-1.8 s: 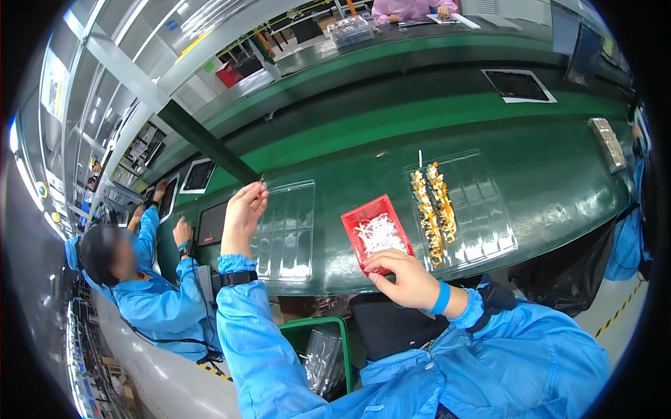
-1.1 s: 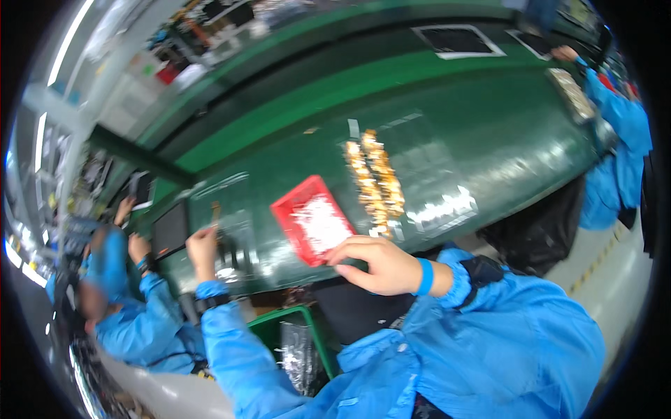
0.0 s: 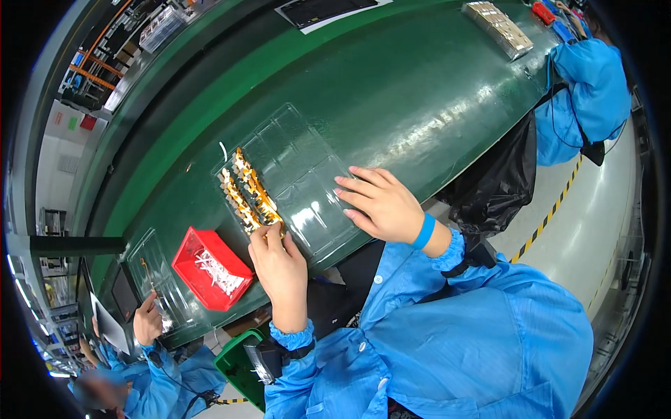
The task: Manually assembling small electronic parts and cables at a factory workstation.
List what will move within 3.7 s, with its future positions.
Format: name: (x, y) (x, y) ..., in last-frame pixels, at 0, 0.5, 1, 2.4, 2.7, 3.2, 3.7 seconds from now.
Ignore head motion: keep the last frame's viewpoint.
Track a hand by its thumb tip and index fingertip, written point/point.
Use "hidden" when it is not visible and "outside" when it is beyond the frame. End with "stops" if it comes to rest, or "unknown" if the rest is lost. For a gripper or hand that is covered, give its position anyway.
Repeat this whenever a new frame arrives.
orange flex cable: hidden hidden (214, 263) (280, 375) (278, 374) (274, 376) (272, 381)
left hand: (287, 237)/(278, 227) (238, 222)/(238, 220) (198, 279)/(205, 263) (279, 377)/(275, 377) (274, 378)/(267, 375) (276, 374)/(271, 376) (273, 384)/(270, 389)
right hand: (352, 211)/(343, 192) (352, 210)/(342, 191) (324, 238)/(302, 223) (279, 373)/(268, 362) (275, 373)/(282, 375) (276, 378)/(274, 376) (273, 382)/(277, 380)

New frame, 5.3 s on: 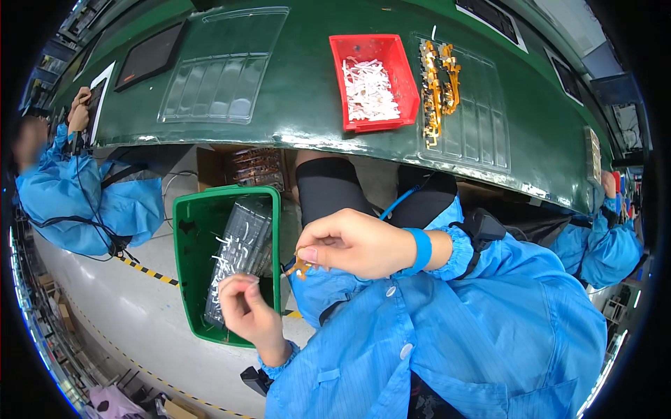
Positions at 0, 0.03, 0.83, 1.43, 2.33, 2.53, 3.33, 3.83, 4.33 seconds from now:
orange flex cable: (299, 268) (298, 267) (311, 265) (325, 242) (330, 242) (332, 245) (351, 244) (359, 259) (365, 247)
left hand: (252, 280)/(249, 282) (240, 283)/(239, 284) (305, 271)/(305, 263) (316, 251)/(314, 245) (327, 260)/(329, 253) (331, 262)/(334, 254) (242, 262)/(241, 258) (321, 263)/(302, 231) (350, 260)/(350, 266)
right hand: (303, 260)/(301, 263) (304, 257)/(301, 260) (324, 262)/(317, 256) (343, 256)/(337, 245) (360, 264)/(363, 257) (362, 263)/(366, 259) (360, 256)/(352, 252) (370, 262)/(356, 266) (370, 248)/(361, 239)

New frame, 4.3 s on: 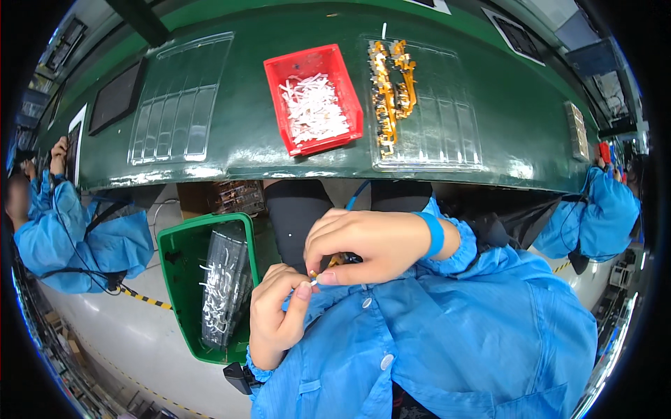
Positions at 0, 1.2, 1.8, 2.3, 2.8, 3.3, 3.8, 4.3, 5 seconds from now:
orange flex cable: (323, 270) (315, 283) (313, 286) (302, 283) (303, 276) (310, 276) (303, 263) (295, 269) (303, 269)
left hand: (311, 284)/(313, 288) (211, 318)/(205, 314) (281, 294)/(292, 290) (294, 278)/(285, 267) (300, 283)/(300, 273) (297, 278)/(300, 265) (196, 305)/(191, 299) (191, 327)/(187, 329) (288, 276)/(295, 270)
right hand: (325, 272)/(316, 264) (328, 283)/(324, 282) (349, 278)/(345, 278) (317, 281)/(310, 279) (313, 278)/(308, 276) (323, 278)/(316, 274) (329, 266)/(321, 266) (316, 270)/(308, 274) (321, 278)/(317, 275)

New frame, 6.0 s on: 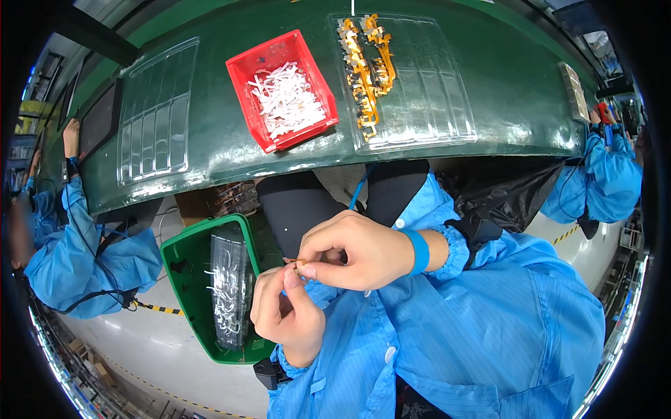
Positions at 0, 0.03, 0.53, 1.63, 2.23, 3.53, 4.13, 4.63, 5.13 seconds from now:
orange flex cable: (297, 264) (297, 264) (291, 253) (304, 269) (305, 207) outside outside (186, 6) hidden
left hand: (287, 270)/(292, 264) (287, 271)/(291, 264) (276, 265)/(272, 257) (297, 278)/(296, 268) (231, 337)/(237, 348) outside (168, 5)/(169, 6) (166, 10)/(164, 12) outside
right hand: (308, 274)/(312, 271) (308, 274)/(312, 271) (307, 266)/(301, 262) (324, 271)/(321, 269) (318, 231)/(304, 225) (377, 134)/(373, 116) (382, 141)/(375, 126) (385, 143)/(376, 128) (418, 123)/(413, 108)

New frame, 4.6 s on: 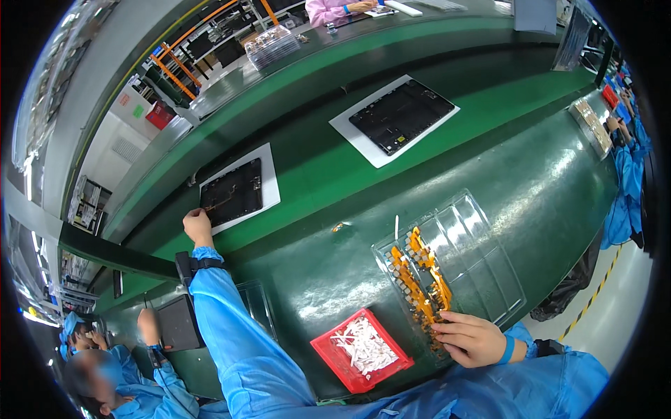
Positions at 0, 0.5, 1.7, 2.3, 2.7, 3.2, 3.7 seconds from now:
orange flex cable: hidden hidden (421, 248) outside outside outside hidden
left hand: (201, 209)/(200, 210) (210, 222)/(213, 238) (408, 275)/(408, 266) outside outside outside outside
right hand: (448, 345)/(440, 338) (472, 326)/(466, 324) (482, 313)/(485, 288) (486, 398)/(468, 394) outside outside outside

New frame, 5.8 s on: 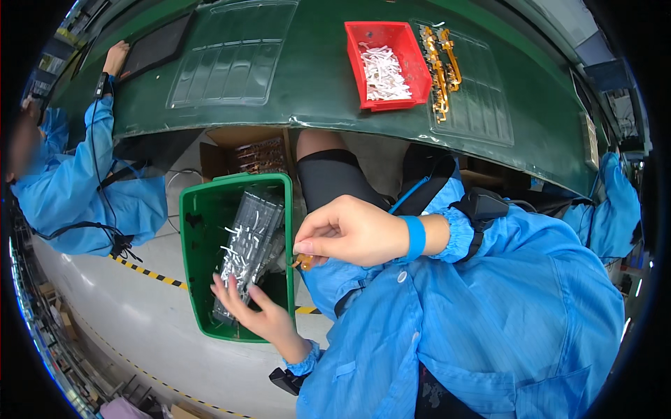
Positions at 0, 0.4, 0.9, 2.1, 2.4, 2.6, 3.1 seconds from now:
orange flex cable: (303, 261) (332, 251) (366, 232) (345, 216) (365, 226) (354, 236) (356, 240)
left hand: (250, 287)/(231, 277) (312, 274)/(322, 264) (353, 255)/(352, 259) (229, 255)/(228, 245) (229, 278)/(221, 286) (280, 247)/(282, 232) (353, 245)/(341, 223)
right hand: (302, 250)/(297, 253) (333, 237)/(327, 239) (365, 244)/(358, 244) (390, 220)/(379, 220) (380, 227)/(371, 231) (384, 235)/(374, 238) (373, 234)/(359, 222)

